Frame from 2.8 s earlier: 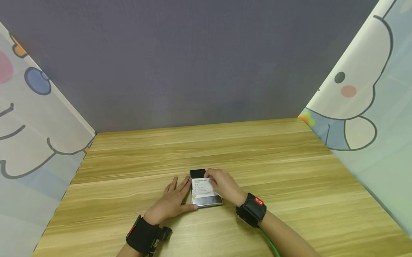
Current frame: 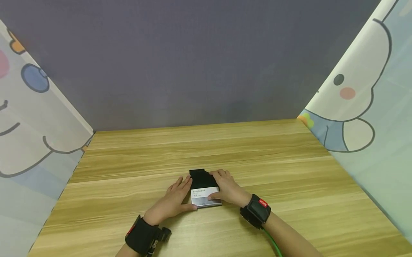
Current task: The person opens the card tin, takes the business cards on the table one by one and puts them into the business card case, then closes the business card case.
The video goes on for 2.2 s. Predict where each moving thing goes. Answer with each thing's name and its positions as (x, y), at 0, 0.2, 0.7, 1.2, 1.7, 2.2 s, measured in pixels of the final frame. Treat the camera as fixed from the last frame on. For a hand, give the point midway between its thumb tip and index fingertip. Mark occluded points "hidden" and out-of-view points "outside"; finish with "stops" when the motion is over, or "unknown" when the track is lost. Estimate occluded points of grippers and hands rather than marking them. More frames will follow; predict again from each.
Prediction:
left hand: (193, 196) (193, 196) (191, 185) (196, 199) (198, 205) unknown
right hand: (208, 189) (207, 188) (207, 190) (212, 195) (213, 203) unknown

